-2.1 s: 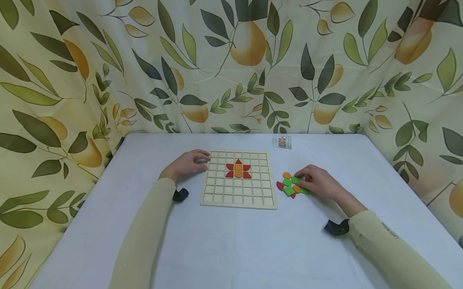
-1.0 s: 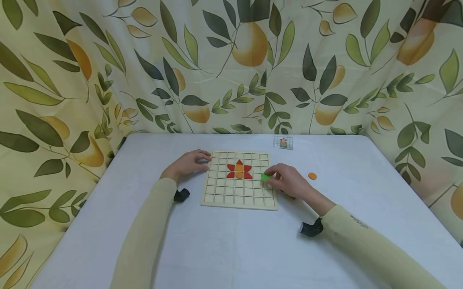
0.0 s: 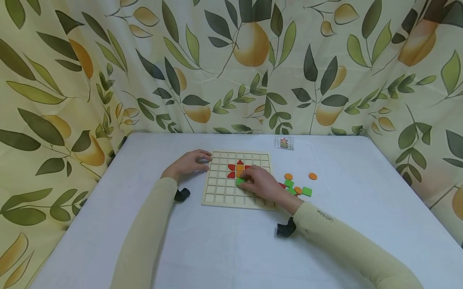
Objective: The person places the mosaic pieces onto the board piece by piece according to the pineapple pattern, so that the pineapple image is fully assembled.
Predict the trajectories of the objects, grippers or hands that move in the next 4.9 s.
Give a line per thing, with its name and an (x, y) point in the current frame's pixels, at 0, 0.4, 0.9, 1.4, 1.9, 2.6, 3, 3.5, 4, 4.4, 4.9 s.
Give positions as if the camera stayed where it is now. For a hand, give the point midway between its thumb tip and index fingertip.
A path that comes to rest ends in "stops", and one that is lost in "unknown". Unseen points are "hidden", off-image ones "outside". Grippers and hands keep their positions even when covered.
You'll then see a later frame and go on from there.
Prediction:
orange round tile: (313, 176) (313, 176) (313, 176) (313, 176) (313, 176) (313, 176) (311, 175) (310, 174) (294, 165) (261, 164) (239, 171)
right hand: (247, 182) (246, 183) (246, 183) (273, 171) (324, 172) (321, 176) (318, 176) (318, 175) (301, 166) (269, 166) (246, 173)

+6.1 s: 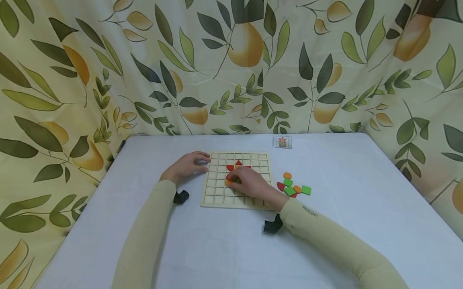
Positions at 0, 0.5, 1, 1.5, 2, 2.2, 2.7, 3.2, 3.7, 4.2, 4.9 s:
orange round tile: (297, 189) (297, 189) (297, 189) (297, 188) (297, 186) (297, 181) (287, 157) (265, 159) (250, 174) (250, 182) (247, 183)
right hand: (237, 183) (270, 176) (303, 182) (305, 188) (305, 186) (305, 181) (294, 158) (271, 160) (257, 176) (256, 182) (255, 182)

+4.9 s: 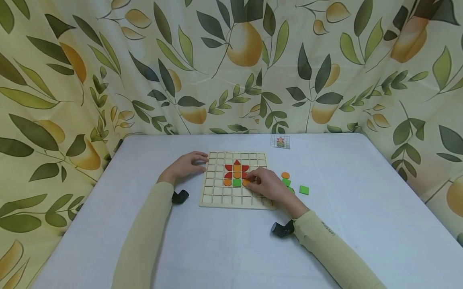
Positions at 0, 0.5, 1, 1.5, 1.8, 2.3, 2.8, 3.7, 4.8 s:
right hand: (253, 182) (253, 182) (253, 182) (274, 163) (292, 154) (302, 156) (298, 167) (295, 174) (294, 174)

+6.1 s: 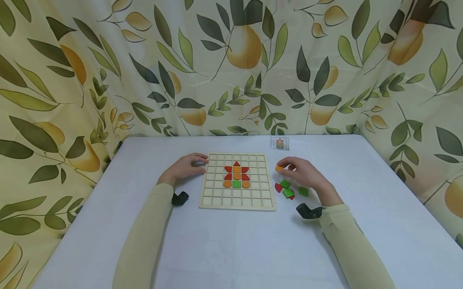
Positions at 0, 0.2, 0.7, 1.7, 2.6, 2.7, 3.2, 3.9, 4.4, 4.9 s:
orange round tile: (279, 169) (274, 169) (253, 175) (238, 189) stops
right hand: (285, 169) (280, 170) (259, 176) (244, 190) (243, 193) (243, 193) (244, 192) (290, 156) (304, 164) (300, 175)

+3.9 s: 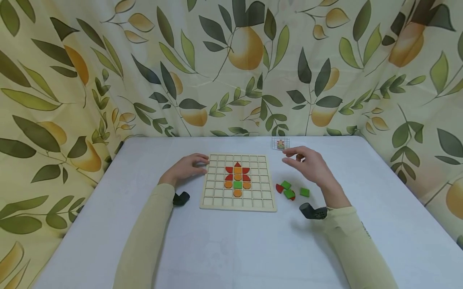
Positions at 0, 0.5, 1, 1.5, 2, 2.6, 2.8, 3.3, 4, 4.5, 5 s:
green square tile: (287, 185) (287, 185) (287, 185) (287, 185) (286, 185) (287, 183) (286, 183) (287, 182) (275, 174) (252, 176) (235, 187)
right hand: (291, 157) (305, 164) (301, 176) (298, 183) (295, 185) (296, 181) (297, 181) (296, 181) (283, 176) (261, 178) (242, 189)

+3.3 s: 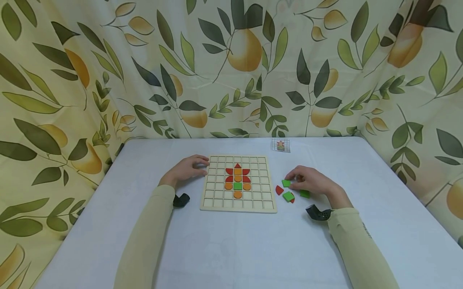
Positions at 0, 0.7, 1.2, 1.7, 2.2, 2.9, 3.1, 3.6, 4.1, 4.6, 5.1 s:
green square tile: (287, 183) (275, 175) (252, 177) (235, 188) (228, 193) stops
right hand: (296, 182) (283, 177) (260, 179) (242, 190) (236, 194) (236, 194) (237, 192) (257, 175) (281, 162) (309, 171) (311, 187)

